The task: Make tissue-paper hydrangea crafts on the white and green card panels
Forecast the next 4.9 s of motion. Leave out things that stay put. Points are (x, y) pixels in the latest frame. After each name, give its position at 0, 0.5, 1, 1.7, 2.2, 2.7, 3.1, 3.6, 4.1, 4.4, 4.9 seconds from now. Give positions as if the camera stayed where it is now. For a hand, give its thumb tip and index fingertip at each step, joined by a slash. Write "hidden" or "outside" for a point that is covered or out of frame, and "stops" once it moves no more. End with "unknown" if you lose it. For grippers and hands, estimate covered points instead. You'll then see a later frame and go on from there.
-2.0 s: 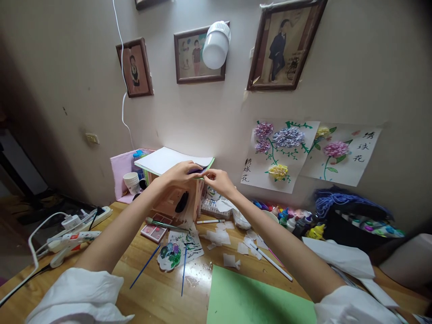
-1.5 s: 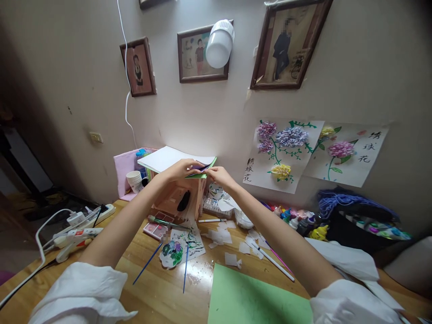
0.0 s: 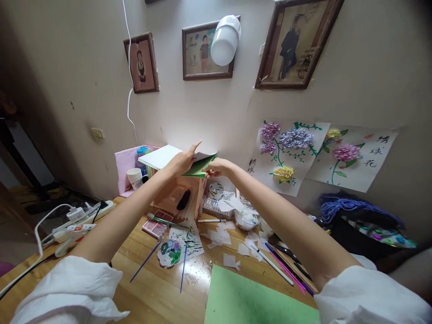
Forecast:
light green card sheet: (200, 166) (208, 163) (279, 213) outside outside outside outside stops
stack of card sheets with white top: (165, 157) (161, 156) (175, 159) (180, 159) stops
white brush pen: (275, 267) (275, 267) (275, 267) (275, 267) (275, 267) (275, 267) (275, 267) (275, 267) (273, 261) (264, 314) outside
left hand: (195, 159)/(201, 145) (192, 156)/(190, 162) (204, 172)/(205, 172) (236, 286)/(238, 290) (235, 301)/(223, 270) (233, 294)/(227, 277) (235, 296)/(228, 277) (232, 294)/(228, 279) (233, 302)/(224, 280) (242, 313)/(240, 298) outside
right hand: (200, 172)/(203, 169) (222, 171)/(221, 170) (350, 279)/(330, 260) outside outside outside outside (318, 295)/(313, 287) (285, 279)/(283, 275) outside outside

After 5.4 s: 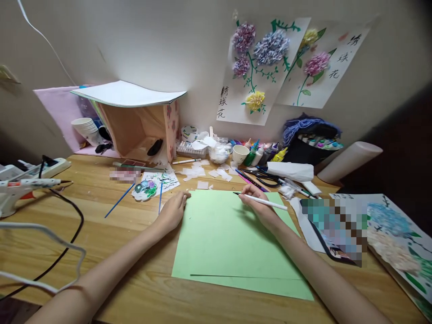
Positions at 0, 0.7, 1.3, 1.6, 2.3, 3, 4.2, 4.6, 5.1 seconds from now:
white brush pen: (262, 202) (219, 191) (215, 193) (214, 193) (222, 192) (223, 187) (222, 194) (226, 192) (228, 192)
left hand: (187, 194)/(191, 196) (192, 204)/(193, 202) (193, 204)/(193, 206) stops
right hand: (242, 195)/(244, 195) (210, 191)/(207, 189) (205, 194)/(203, 195) (205, 194)/(203, 195) (211, 194)/(211, 197) (211, 187)/(209, 188) (209, 197)/(213, 195) (214, 199)/(218, 196) (218, 201)/(222, 197)

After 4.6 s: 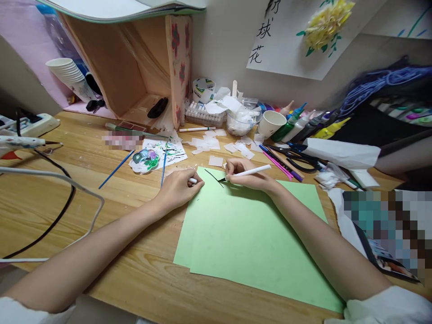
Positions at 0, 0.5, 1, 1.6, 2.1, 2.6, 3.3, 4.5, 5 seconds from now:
white brush pen: (247, 173) (251, 174) (252, 167) (254, 181) (257, 179) (257, 180) (243, 169) (236, 166) (242, 165)
right hand: (228, 180)/(235, 176) (233, 182)/(240, 179) (229, 169)/(231, 170) (228, 177)/(238, 184) (231, 177)/(242, 185) (231, 179)/(242, 187) (220, 167)/(228, 169) (218, 168)/(227, 170) (224, 173)/(235, 172)

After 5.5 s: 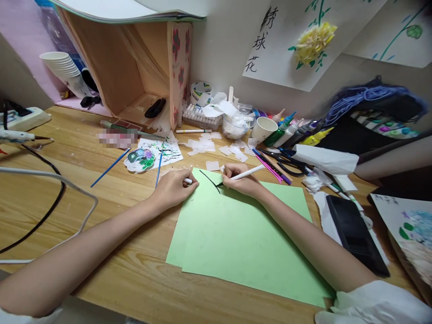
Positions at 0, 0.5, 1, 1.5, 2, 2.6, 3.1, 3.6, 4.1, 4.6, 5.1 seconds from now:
white brush pen: (242, 176) (245, 180) (237, 178) (236, 177) (244, 173) (203, 135) (201, 131) stops
small clear plastic bag: (313, 182) (313, 182) (313, 182) (313, 182) (313, 182) (319, 177) (306, 174) (310, 176) (298, 184) (281, 157) (274, 162)
lump of white clay: hidden hidden hidden hidden hidden hidden (304, 175) (307, 177) (296, 188) (274, 158) (268, 162)
left hand: (197, 183)/(194, 186) (196, 184)/(194, 186) (198, 176)/(206, 172) (200, 178)/(207, 182) (214, 175)/(207, 186) (191, 137)/(186, 139) (244, 150)/(242, 143) (257, 168)/(258, 164) (300, 202)/(293, 176) (272, 168)/(276, 149) (270, 173)/(274, 156)
right hand: (222, 178)/(233, 180) (226, 184)/(237, 185) (224, 177)/(220, 172) (227, 176)/(221, 175) (233, 177)/(227, 174) (318, 173)/(316, 164) (313, 175)/(317, 172) (326, 175)/(328, 178) (334, 182)/(326, 187) (316, 156)/(300, 162) (308, 158)/(291, 164)

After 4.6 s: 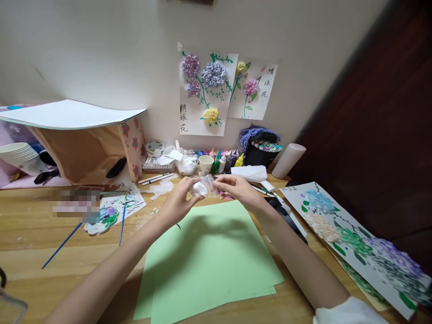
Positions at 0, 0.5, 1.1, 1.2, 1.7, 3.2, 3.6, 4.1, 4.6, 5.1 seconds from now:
small clear plastic bag: (204, 187) (203, 191) (216, 202) (217, 204) (213, 213) (166, 209) (166, 208) (168, 209) (168, 211) (169, 213)
lump of white clay: (200, 189) (200, 192) (213, 203) (214, 204) (210, 214) (162, 212) (161, 211) (165, 212) stops
left hand: (203, 195)/(203, 182) (204, 199)/(204, 187) (216, 209)/(215, 198) (217, 209)/(215, 199) (211, 218)/(211, 207) (167, 216)/(165, 204) (167, 215)/(165, 203) (168, 216)/(168, 203) (173, 218)/(170, 206) (171, 218)/(169, 202)
right hand: (213, 184)/(214, 187) (214, 185)/(213, 189) (289, 211)/(283, 210) (290, 209)/(282, 207) (247, 196)/(245, 197) (178, 207)/(176, 200) (178, 206)/(177, 203) (178, 210)/(179, 211) (178, 215)/(175, 211) (176, 219)/(172, 211)

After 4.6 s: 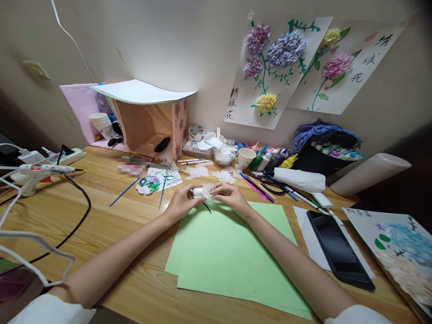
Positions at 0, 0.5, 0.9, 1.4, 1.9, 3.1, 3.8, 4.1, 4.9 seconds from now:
small clear plastic bag: (203, 192) (203, 193) (204, 192) (205, 191) (206, 194) (203, 198) (236, 177) (237, 175) (238, 168)
lump of white clay: (199, 192) (201, 192) (202, 191) (204, 191) (206, 197) (215, 188) (262, 165) (249, 164) (235, 178)
left hand: (206, 199)/(204, 188) (205, 198)/(204, 184) (204, 190)/(205, 191) (208, 195)/(204, 194) (209, 201)/(203, 210) (204, 201)/(209, 208) (237, 185)/(237, 182) (240, 160)/(249, 174) (239, 186)/(233, 174)
right hand: (212, 198)/(208, 193) (210, 201)/(206, 193) (209, 197)/(205, 189) (208, 197)/(207, 187) (207, 203)/(206, 200) (220, 185)/(220, 187) (259, 161)/(260, 168) (253, 157)/(243, 155) (242, 179)/(241, 178)

